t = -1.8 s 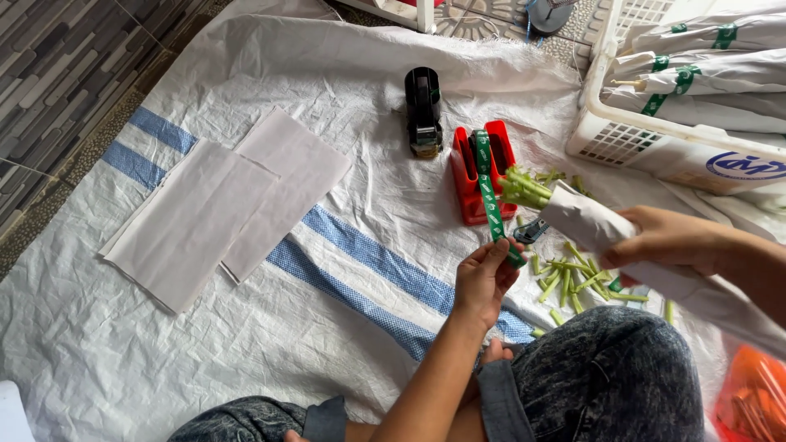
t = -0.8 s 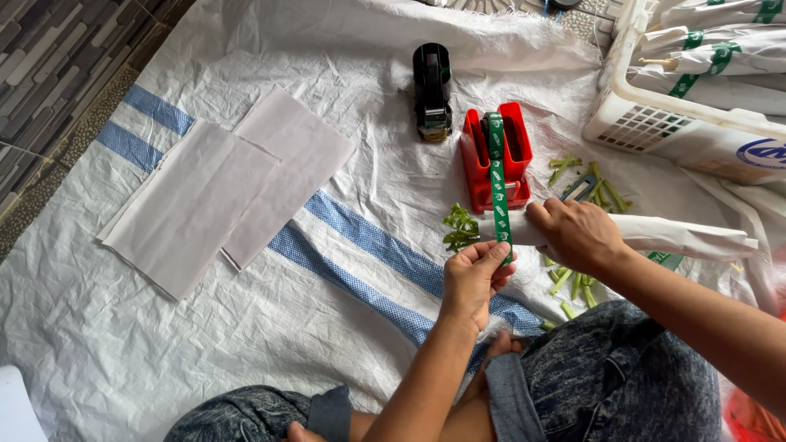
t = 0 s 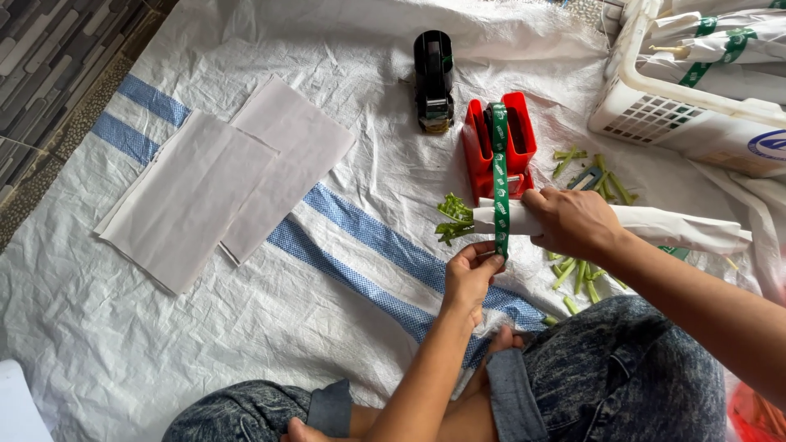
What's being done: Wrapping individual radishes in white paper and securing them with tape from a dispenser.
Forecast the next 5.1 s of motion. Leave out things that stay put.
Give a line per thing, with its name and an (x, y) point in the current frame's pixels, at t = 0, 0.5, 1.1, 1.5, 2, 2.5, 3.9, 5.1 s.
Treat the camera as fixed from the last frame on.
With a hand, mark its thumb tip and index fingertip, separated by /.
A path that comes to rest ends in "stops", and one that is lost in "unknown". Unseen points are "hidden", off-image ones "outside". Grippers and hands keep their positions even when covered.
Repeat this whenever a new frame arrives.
paper-wrapped radish: (596, 223) (598, 229) (617, 252) (628, 259) (629, 260) (615, 280) (552, 358) (500, 362)
green printed tape strip: (501, 219) (502, 214) (513, 231) (514, 233) (515, 235) (504, 250) (503, 345) (441, 285)
left hand: (503, 256)/(496, 246) (505, 234)/(496, 229) (537, 278)/(534, 299) (513, 183)/(513, 192) (518, 182)/(520, 186) (505, 224)/(508, 191) (451, 330)/(478, 295) (421, 330)/(424, 339)
right hand: (538, 234)/(536, 206) (538, 239)/(537, 210) (555, 260)/(551, 234) (559, 267)/(550, 239) (559, 264)/(553, 239) (552, 284)/(545, 255) (555, 406)/(525, 331) (467, 343)/(462, 305)

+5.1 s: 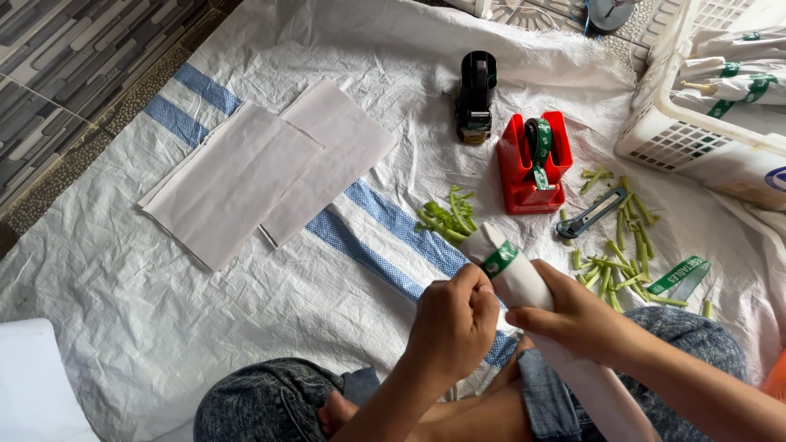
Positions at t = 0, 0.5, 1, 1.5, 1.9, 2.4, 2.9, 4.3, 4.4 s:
paper-wrapped radish: (553, 331) (509, 272) (517, 308) (513, 290) (482, 287) (482, 261) (594, 177) (650, 289) (664, 279)
green printed tape strip: (499, 259) (543, 185) (585, 256) (634, 341) (563, 401) (568, 358) (661, 235) (745, 381) (769, 368)
left hand: (486, 291)/(487, 300) (519, 313)/(469, 256) (499, 353)/(513, 340) (437, 253)/(429, 248) (484, 244)/(459, 200) (429, 172)/(444, 197) (536, 209)/(549, 204) (579, 253)/(589, 263) (581, 254)/(591, 257)
right hand: (515, 317)/(508, 286) (534, 233)/(521, 222) (548, 328)/(512, 261) (541, 340)/(512, 300) (503, 335)/(476, 322) (497, 306)/(472, 303) (567, 185)/(577, 188) (635, 281)/(609, 277) (653, 277)/(628, 269)

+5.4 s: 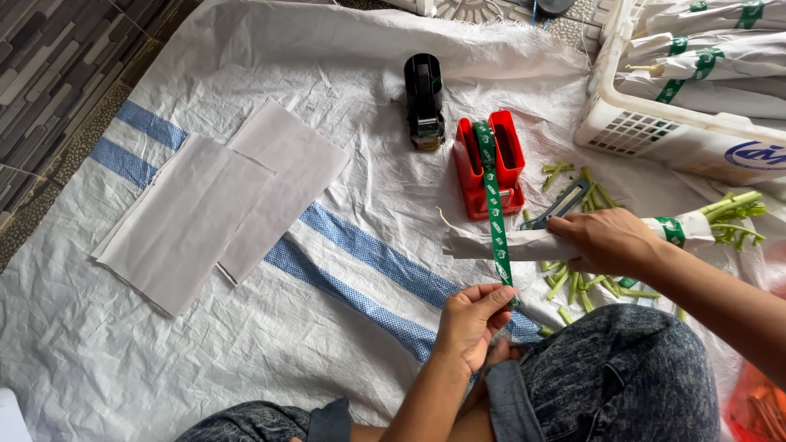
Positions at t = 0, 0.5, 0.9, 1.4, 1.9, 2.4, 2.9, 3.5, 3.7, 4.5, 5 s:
paper-wrapped radish: (583, 238) (572, 233) (574, 239) (566, 244) (580, 250) (586, 252) (587, 251) (585, 253) (586, 255) (605, 276) (592, 312)
green printed tape strip: (672, 231) (660, 226) (659, 231) (659, 237) (659, 242) (671, 240) (668, 240) (662, 241) (663, 243) (685, 282) (705, 319)
green printed tape strip: (500, 246) (497, 242) (496, 229) (491, 230) (496, 223) (502, 236) (501, 234) (499, 237) (500, 238) (498, 223) (457, 305)
left hand: (508, 294)/(506, 289) (505, 294)/(501, 289) (493, 241)/(492, 238) (513, 230)/(505, 221) (502, 238)/(501, 243) (501, 198)/(496, 204) (479, 150)/(490, 131) (507, 200)/(502, 206) (501, 197)/(507, 203) (504, 216)/(501, 198) (448, 308)/(453, 282)
right hand: (572, 258)/(555, 233) (570, 255)/(550, 229) (573, 257)/(545, 233) (558, 266)/(538, 237) (564, 271)/(551, 246) (572, 272)/(561, 249) (569, 270)/(559, 249) (568, 273)/(555, 255) (566, 272)/(555, 254) (573, 289)/(568, 261) (560, 318)/(543, 290)

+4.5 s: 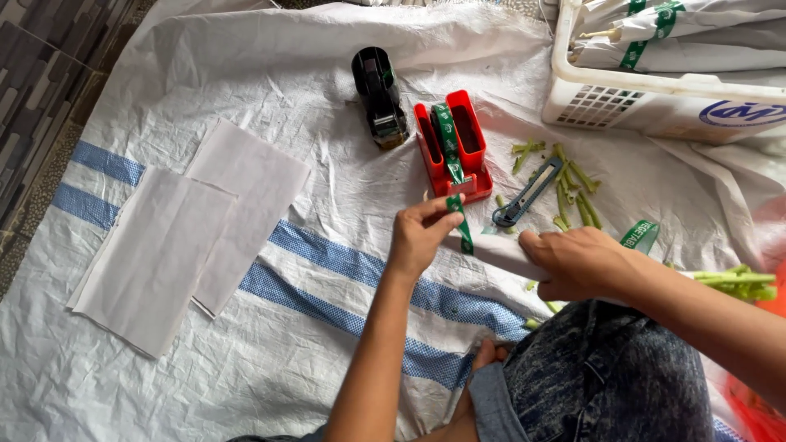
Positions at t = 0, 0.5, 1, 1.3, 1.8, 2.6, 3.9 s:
paper-wrapped radish: (577, 270) (574, 289) (574, 312) (565, 357) (557, 350) (548, 368) (425, 329)
green printed tape strip: (664, 259) (684, 281) (713, 289) (712, 311) (709, 357) (704, 436) (499, 313)
green printed tape strip: (462, 228) (430, 312) (416, 354) (429, 418) (453, 375) (456, 355) hidden
left hand: (464, 222)/(459, 204) (401, 341)/(398, 317) (379, 368)/(382, 351) (389, 424)/(395, 414) (390, 427)/(417, 389) outside (267, 361)/(284, 371)
right hand: (546, 287)/(540, 257) (529, 327)/(508, 300) (524, 383)/(463, 348) (541, 424)/(463, 395) outside/(509, 364) outside/(504, 389) outside/(411, 381)

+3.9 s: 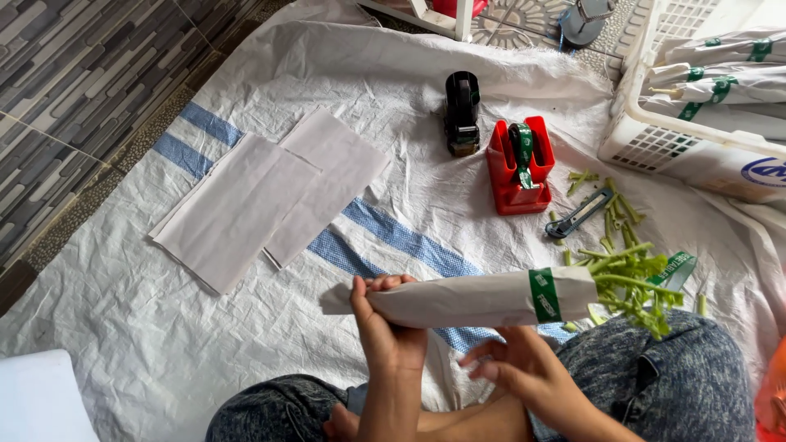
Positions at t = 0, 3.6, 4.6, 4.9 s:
paper-wrapped radish: (473, 300) (755, 128) stops
green printed tape strip: (544, 295) outside stops
right hand: (485, 370)/(478, 316) outside outside outside

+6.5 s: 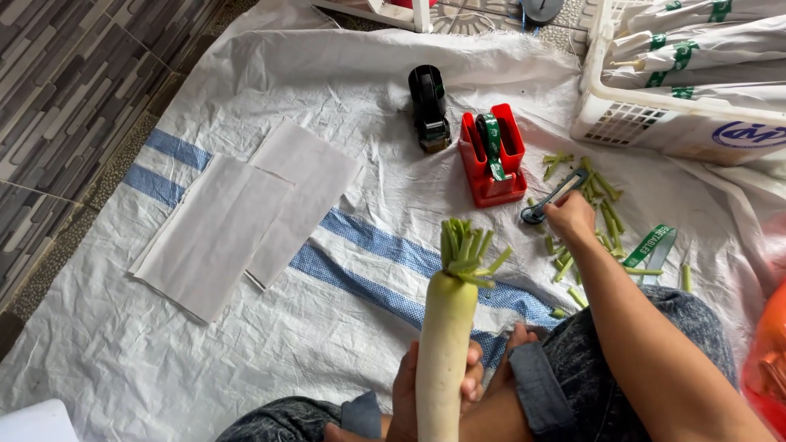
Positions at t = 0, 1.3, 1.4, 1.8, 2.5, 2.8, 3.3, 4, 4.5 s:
bare white radish with green stems: (443, 356) (433, 349) (439, 350) (442, 351) (445, 351) (452, 353) (429, 354) (458, 338) (448, 336)
green radish stem piece: (496, 263) (505, 231) (502, 224) hidden hidden hidden hidden hidden hidden
left hand: (411, 345)/(464, 329) (403, 334)/(452, 329) (408, 335)/(455, 326) (413, 334)/(460, 324) (415, 334)/(464, 327) (422, 338)/(471, 335) (422, 343)/(458, 322) (476, 329)/(445, 286) (453, 323)/(438, 282)
right hand: (548, 211)/(557, 211) (494, 252)/(490, 231) (492, 247)/(480, 209) (478, 261)/(492, 255) (485, 274)/(485, 282) (496, 270)/(494, 281) (548, 225)/(557, 233) (460, 273)/(456, 238) (499, 230)/(497, 232)

